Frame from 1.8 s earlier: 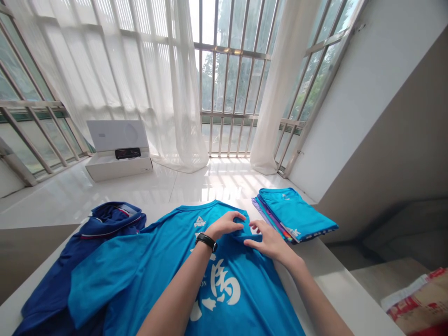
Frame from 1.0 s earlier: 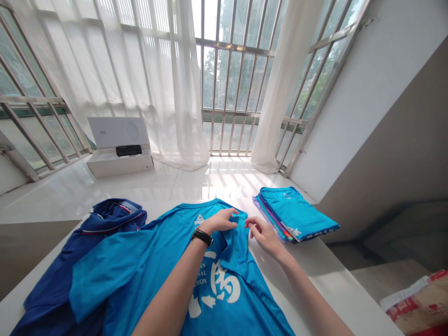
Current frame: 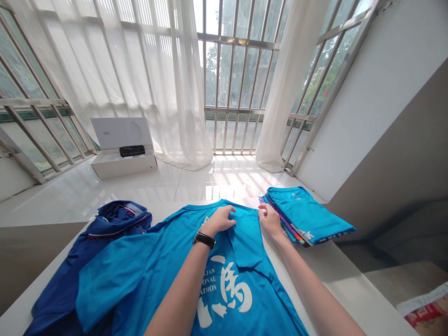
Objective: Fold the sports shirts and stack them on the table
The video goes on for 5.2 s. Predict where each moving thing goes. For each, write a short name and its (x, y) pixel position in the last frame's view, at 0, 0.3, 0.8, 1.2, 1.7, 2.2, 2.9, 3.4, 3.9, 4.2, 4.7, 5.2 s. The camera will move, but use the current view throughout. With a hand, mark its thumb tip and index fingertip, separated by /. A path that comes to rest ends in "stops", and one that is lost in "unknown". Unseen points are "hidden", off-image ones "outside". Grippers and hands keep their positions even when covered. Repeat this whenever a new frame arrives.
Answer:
turquoise marathon T-shirt with white lettering: (206, 278) (207, 277) (209, 278) (203, 282) (205, 298) (211, 312) (209, 319) (203, 306) (200, 292) (199, 292) (198, 288) (202, 282)
left hand: (235, 223)/(237, 213) (233, 218)/(237, 211) (233, 215)/(235, 210) (257, 231)/(252, 217) (256, 231)/(252, 217) (255, 227)/(253, 219) (255, 253)/(262, 253) (244, 260)/(253, 257) (226, 224)/(223, 224) (226, 224)/(223, 222) (223, 214)/(223, 212) (207, 218)/(205, 213)
right hand: (261, 209)/(258, 208) (256, 213)/(252, 210) (256, 210)/(254, 211) (273, 262)/(272, 265) outside outside outside unknown

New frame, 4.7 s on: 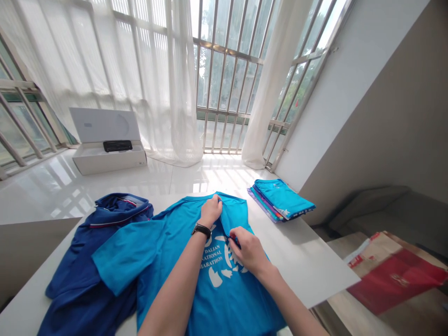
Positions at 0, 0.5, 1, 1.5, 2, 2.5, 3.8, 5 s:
turquoise marathon T-shirt with white lettering: (203, 261) (203, 260) (210, 256) (212, 256) (220, 254) (223, 263) (223, 255) (223, 258)
left hand: (220, 202)/(219, 201) (206, 206)/(203, 203) (208, 207)/(203, 199) (211, 206)/(208, 198) (189, 209)/(186, 202) (140, 228)/(132, 230) (181, 230)/(173, 227) (182, 206)/(181, 207)
right hand: (232, 239)/(230, 239) (244, 197)/(242, 198) (236, 192)/(235, 193) (220, 211)/(222, 201) (227, 207)/(229, 198) (180, 243)/(174, 239) (190, 229)/(186, 221) (207, 223)/(201, 213)

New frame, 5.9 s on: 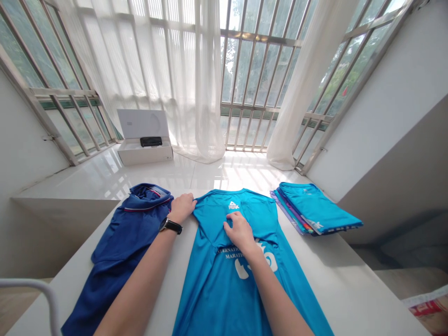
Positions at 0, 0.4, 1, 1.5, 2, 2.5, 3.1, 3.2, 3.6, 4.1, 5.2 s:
turquoise marathon T-shirt with white lettering: (238, 259) (239, 259) (239, 258) (237, 247) stops
left hand: (195, 200)/(192, 201) (197, 195)/(195, 195) (198, 200)/(196, 206) (197, 204)/(196, 203) (200, 197)/(199, 195) (213, 214)/(214, 209) (215, 216)/(213, 206) (215, 216)/(212, 207) (213, 213)/(211, 205) (207, 199)/(205, 200) (215, 214)/(213, 210)
right hand: (226, 221)/(226, 217) (226, 222)/(226, 215) (227, 217)/(227, 213) (212, 191)/(210, 189) (218, 194)/(217, 191) (221, 217)/(221, 207) (221, 210)/(221, 205) (221, 209)/(222, 205) (222, 206)/(223, 205) (222, 199)/(224, 199) (223, 212)/(231, 213)

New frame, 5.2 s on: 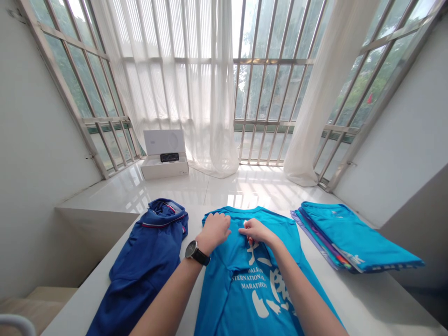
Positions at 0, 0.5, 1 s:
left hand: (230, 234)/(228, 230) (242, 270)/(240, 263) (243, 262)/(239, 263)

